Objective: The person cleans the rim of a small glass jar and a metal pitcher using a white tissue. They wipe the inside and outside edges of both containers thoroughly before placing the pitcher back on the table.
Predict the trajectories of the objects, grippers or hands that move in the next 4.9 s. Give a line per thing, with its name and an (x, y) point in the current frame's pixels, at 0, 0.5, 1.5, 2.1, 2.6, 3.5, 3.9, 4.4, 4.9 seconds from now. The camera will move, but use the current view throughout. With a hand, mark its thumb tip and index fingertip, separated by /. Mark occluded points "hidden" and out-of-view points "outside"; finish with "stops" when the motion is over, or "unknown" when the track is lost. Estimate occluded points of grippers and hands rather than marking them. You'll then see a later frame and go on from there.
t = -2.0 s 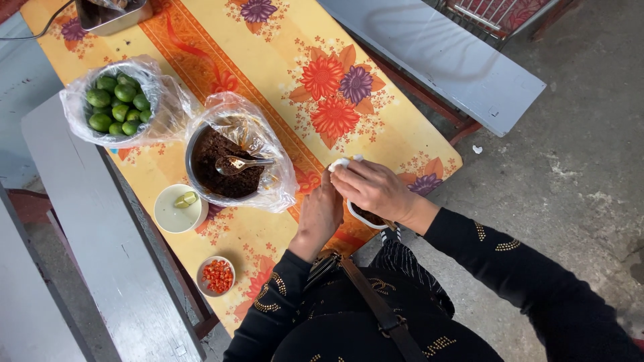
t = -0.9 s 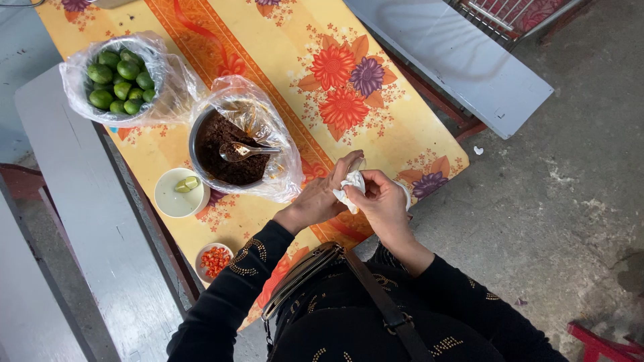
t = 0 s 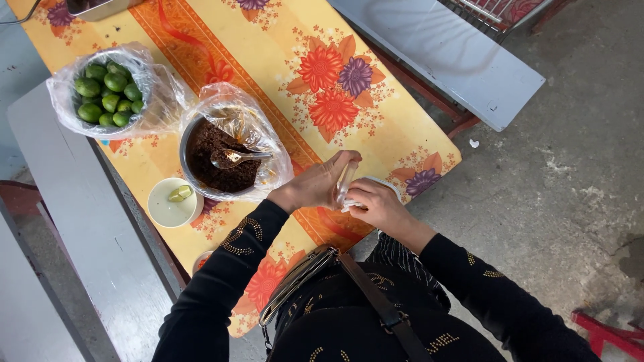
clear sauce jar with white rim, handle and hinged lid: (378, 193) (363, 198) (375, 201) (372, 186) (363, 178) (360, 179) (360, 177) (375, 172) (366, 166)
crumpled white tissue: (351, 204) (370, 199) (416, 187) (397, 176) (380, 161) (366, 152) (362, 172) (412, 166) (361, 185)
left hand: (336, 205)/(358, 163) (337, 199)/(357, 162) (351, 222)/(378, 169) (354, 210)/(346, 170) (353, 207)/(332, 167) (354, 201)/(331, 168) (354, 201)/(330, 165) (383, 198)/(370, 144) (353, 210)/(322, 166)
right hand: (348, 200)/(346, 198) (355, 175)/(354, 177) (416, 192)/(425, 172) (397, 182)/(397, 174) (378, 169)/(378, 161) (368, 159)/(372, 154) (367, 183)/(368, 177) (414, 174)/(423, 165) (373, 189)/(370, 178)

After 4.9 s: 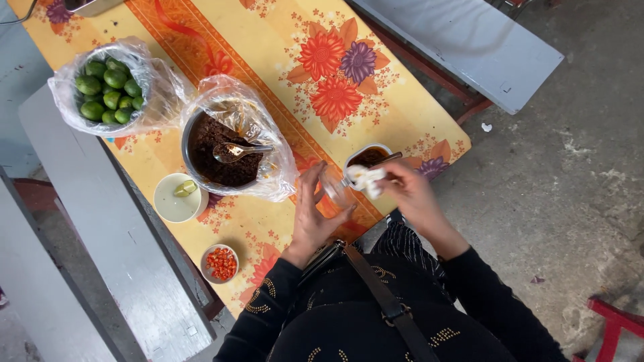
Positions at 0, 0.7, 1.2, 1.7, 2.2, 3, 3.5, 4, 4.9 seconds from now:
crumpled white tissue: (364, 180) (332, 188) (337, 191) (350, 192) (365, 142) (347, 162) (382, 149) (398, 147) (428, 167)
left hand: (356, 207)/(323, 163) (353, 207)/(321, 166) (354, 205)/(322, 166) (356, 206)/(326, 167) (358, 211)/(317, 162) (343, 191)/(333, 165) (346, 194)/(344, 167) (346, 193)/(343, 167) (360, 180)/(356, 185)
right hand: (376, 184)/(373, 173) (336, 186)/(333, 183) (343, 191)/(340, 188) (355, 191)/(352, 186) (366, 147)/(366, 141) (349, 175)/(347, 170) (391, 156)/(385, 151) (403, 153)/(404, 148) (440, 159)/(438, 152)

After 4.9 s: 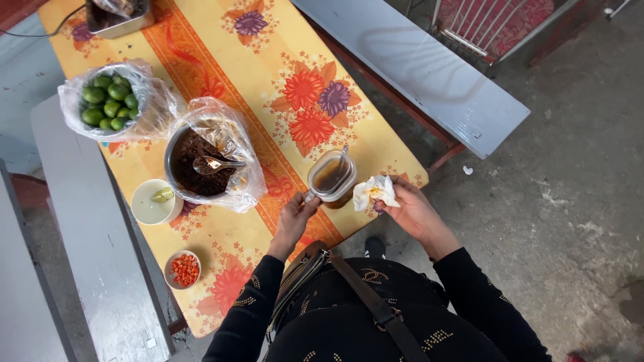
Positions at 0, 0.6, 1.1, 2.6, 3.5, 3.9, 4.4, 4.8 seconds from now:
clear sauce jar with white rim, handle and hinged lid: (333, 178) (344, 158) (341, 161) (338, 159) (288, 132) (297, 134) (272, 118) (312, 149)
crumpled white tissue: (374, 192) (361, 160) (370, 152) hidden (314, 167) (352, 123) (305, 145) hidden
left hand: (317, 199)/(313, 204) (328, 174)/(329, 191) (317, 178)/(319, 193) (293, 174)/(302, 167) (252, 165)/(264, 168) (257, 166)/(271, 166) (242, 156)/(255, 154) (266, 170)/(274, 169)
right hand: (384, 185)/(383, 179) (363, 158)/(358, 148) (373, 152)/(365, 143) (348, 163)/(335, 156) (306, 192)/(292, 188) (348, 135)/(352, 125) (315, 159)/(318, 149) (337, 119)/(327, 110)

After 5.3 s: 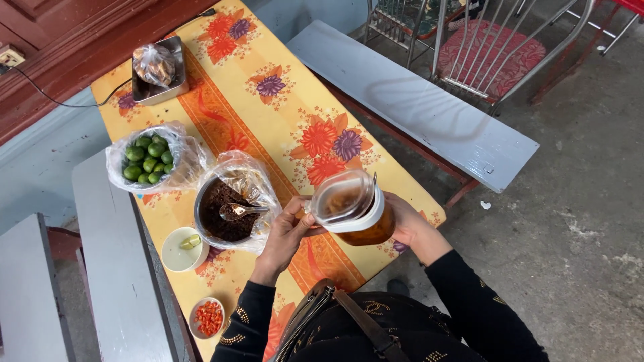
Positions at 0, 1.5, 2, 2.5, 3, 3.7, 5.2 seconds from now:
clear sauce jar with white rim, handle and hinged lid: (354, 208) (330, 256) (326, 248) (328, 241) (333, 240) (335, 240) (322, 221)
crumpled white tissue: hidden (347, 216) (346, 207) (335, 214) (338, 223) (341, 216) (337, 202)
left hand: (314, 211)/(319, 209) (348, 223)/(331, 201) (339, 222)/(305, 189) (341, 263)/(307, 219) (348, 257)/(313, 215) (355, 252)/(302, 214) (334, 240)/(296, 209)
right hand: (371, 195)/(360, 193) (354, 225)/(353, 209) (345, 210)/(345, 199) (335, 216)/(332, 211) (350, 232)/(340, 228) (341, 219)/(348, 213) (334, 206)/(336, 199)

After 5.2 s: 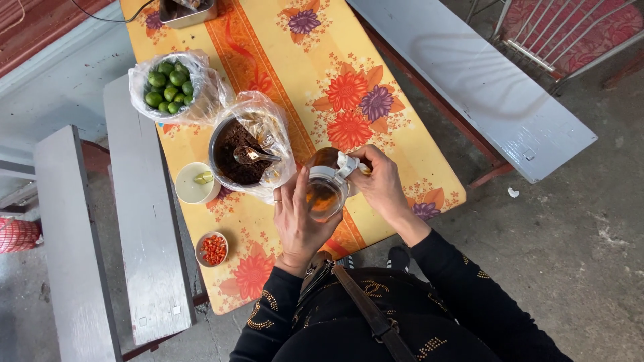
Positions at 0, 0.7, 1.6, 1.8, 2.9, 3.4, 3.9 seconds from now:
clear sauce jar with white rim, handle and hinged lid: (327, 183) (325, 172) (331, 174) (326, 175) (336, 207) (300, 214) (289, 229)
crumpled white tissue: (348, 165) (351, 150) (369, 174) (400, 160) (367, 167) (356, 197) (329, 177)
left hand: (338, 205)/(301, 166) (345, 186)/(292, 137) (343, 205)/(325, 167) (335, 209)/(325, 175) (348, 236)/(302, 180) (319, 237)/(265, 197) (302, 244)/(277, 199)
right hand: (345, 168)/(348, 161) (357, 154)/(360, 144) (364, 178)/(367, 163) (399, 169)/(399, 156) (374, 168)/(370, 157) (360, 198)/(352, 190) (308, 214)/(303, 196)

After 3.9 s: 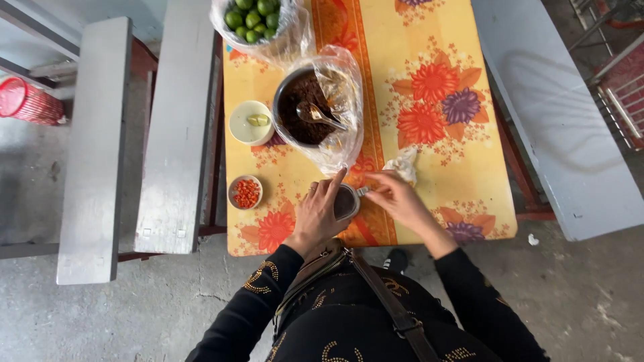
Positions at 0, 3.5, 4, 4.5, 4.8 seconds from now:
clear sauce jar with white rim, handle and hinged lid: (344, 202) outside hidden hidden hidden
right hand: (367, 195)/(366, 175) outside unknown

